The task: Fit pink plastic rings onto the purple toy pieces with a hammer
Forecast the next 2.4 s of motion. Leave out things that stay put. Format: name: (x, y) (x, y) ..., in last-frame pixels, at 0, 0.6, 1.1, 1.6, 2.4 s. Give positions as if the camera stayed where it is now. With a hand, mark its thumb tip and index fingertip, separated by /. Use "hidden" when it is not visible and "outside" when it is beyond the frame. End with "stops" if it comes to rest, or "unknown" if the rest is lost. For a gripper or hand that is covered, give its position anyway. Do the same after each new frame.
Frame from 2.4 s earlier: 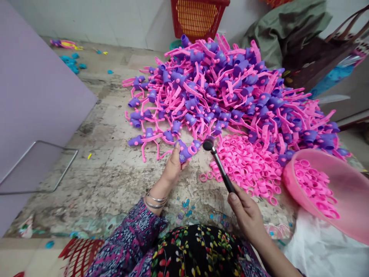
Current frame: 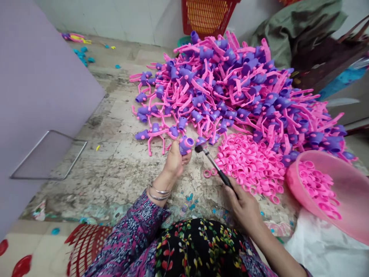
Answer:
black-handled hammer: (215, 165) (202, 178) (208, 182) stops
purple toy piece with pink legs and ring: (185, 145) (191, 146) (202, 155) (210, 162) outside
left hand: (179, 132)/(185, 150) (185, 137)/(191, 151) (195, 145)/(206, 161) (202, 156)/(212, 155) (214, 170)/(213, 163)
right hand: (228, 185)/(226, 172) (215, 192)/(213, 180) (217, 177)/(212, 169) (210, 168)/(213, 157) outside/(353, 218)

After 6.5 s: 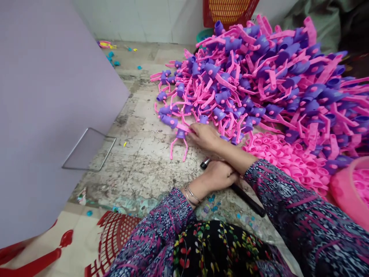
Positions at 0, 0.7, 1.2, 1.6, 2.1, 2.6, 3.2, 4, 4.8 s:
purple toy piece with pink legs: (171, 122) (227, 152) (223, 146) (222, 144) (218, 140) (217, 143) (226, 146) (228, 151) (234, 152)
pink plastic ring: hidden hidden (243, 163) (242, 157) (229, 147) (231, 151) (256, 156) (235, 185) (234, 186)
left hand: (237, 173)/(236, 174) (236, 158)/(237, 153) (232, 153)/(234, 149) (231, 152)/(232, 150) (229, 147)/(226, 145) (228, 151)/(227, 150) (233, 156)/(232, 157) (237, 163)/(232, 161) (241, 164)/(236, 163)
right hand: (190, 132)/(190, 134) (233, 177)/(231, 178) (239, 174)/(238, 171) (239, 160)/(240, 152) (227, 153)/(231, 138) (229, 156)/(230, 143) (255, 161)/(244, 156) (228, 189)/(231, 188) (229, 190)/(231, 188)

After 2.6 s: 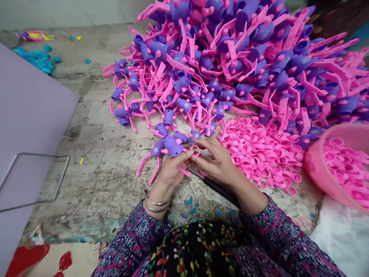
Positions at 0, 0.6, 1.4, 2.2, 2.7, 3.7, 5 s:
purple toy piece with pink legs: (173, 147) (184, 149) (192, 152) (196, 154) (198, 155) (197, 154) (197, 152)
pink plastic ring: (195, 152) (218, 155) (212, 183) (211, 184) (211, 184) hidden (211, 184)
left hand: (193, 151)/(193, 149) (198, 157)/(199, 157) (206, 162)/(203, 159) (209, 164)/(207, 161) (213, 164)/(208, 160) (211, 162)/(207, 160) (210, 161)/(207, 160)
right hand: (194, 158)/(191, 142) (214, 164)/(208, 156) (204, 189)/(209, 185) stops

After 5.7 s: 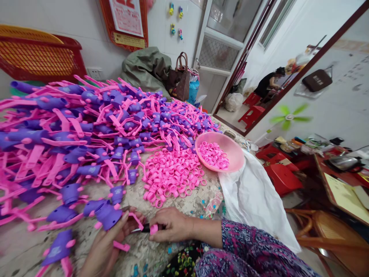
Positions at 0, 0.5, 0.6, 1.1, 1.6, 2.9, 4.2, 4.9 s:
purple toy piece with pink legs: (109, 216) (109, 216) (109, 216) (109, 216) (110, 216) (120, 215) (139, 216) (138, 213)
pink plastic ring: (154, 229) (154, 229) (154, 229) (154, 228) (155, 227) (153, 230) (153, 230) (146, 223)
left hand: (131, 213)/(135, 210) (132, 213)/(136, 211) (132, 213)/(136, 211) (133, 213)/(135, 210) (131, 212)/(135, 209) (136, 218)/(134, 216) (140, 220)/(137, 209) (151, 230)/(144, 211)
right hand: (147, 244)/(152, 234) (148, 243)/(152, 233) (148, 243)/(152, 233) (148, 243)/(151, 231) (149, 241)/(152, 231) (148, 244)/(148, 231) (147, 245)/(149, 232) (143, 235)/(143, 221)

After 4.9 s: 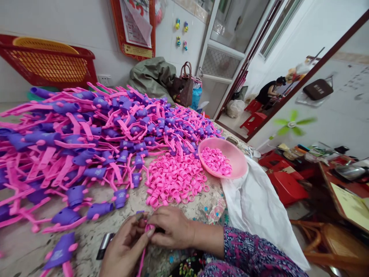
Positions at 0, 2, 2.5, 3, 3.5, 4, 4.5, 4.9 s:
purple toy piece with pink legs: (142, 217) hidden (141, 217) (142, 217) (142, 216) (142, 216) (135, 227) (138, 225)
pink plastic ring: (149, 229) (153, 241) (152, 238) (151, 234) (146, 228) (146, 230) (164, 211) (151, 234)
right hand: (146, 241)/(146, 226) (139, 263)/(158, 240) (137, 264)/(158, 238) (138, 262)/(155, 234) (138, 249)/(142, 224) (140, 247)/(141, 227) (161, 217)/(161, 212) (149, 242)/(149, 239)

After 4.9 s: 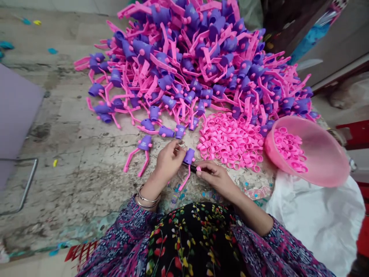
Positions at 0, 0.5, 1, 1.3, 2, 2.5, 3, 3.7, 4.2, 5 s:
purple toy piece with pink legs: (189, 157) (189, 158) (195, 154) (196, 152) (182, 140) (186, 147) (197, 156) (198, 154) (188, 155) (163, 143)
pink plastic ring: (199, 169) (188, 177) (194, 171) (199, 170) (201, 163) (204, 162) (202, 167) (201, 172) (193, 173) (185, 147)
left hand: (185, 148)/(183, 143) (186, 153)/(184, 145) (194, 160)/(191, 146) (194, 159)/(196, 148) (177, 141)/(187, 144) (188, 155)/(185, 138) (194, 164)/(195, 145) (195, 157)/(195, 149) (191, 157)/(199, 152) (182, 147)/(181, 140)
right hand: (197, 173)/(196, 171) (185, 179)/(186, 173) (191, 172)/(192, 168) (196, 172)/(195, 165) (196, 166)/(199, 162) (201, 164)/(202, 160) (200, 174)/(198, 164) (200, 176)/(198, 167) (193, 179)/(189, 169) (181, 153)/(180, 144)

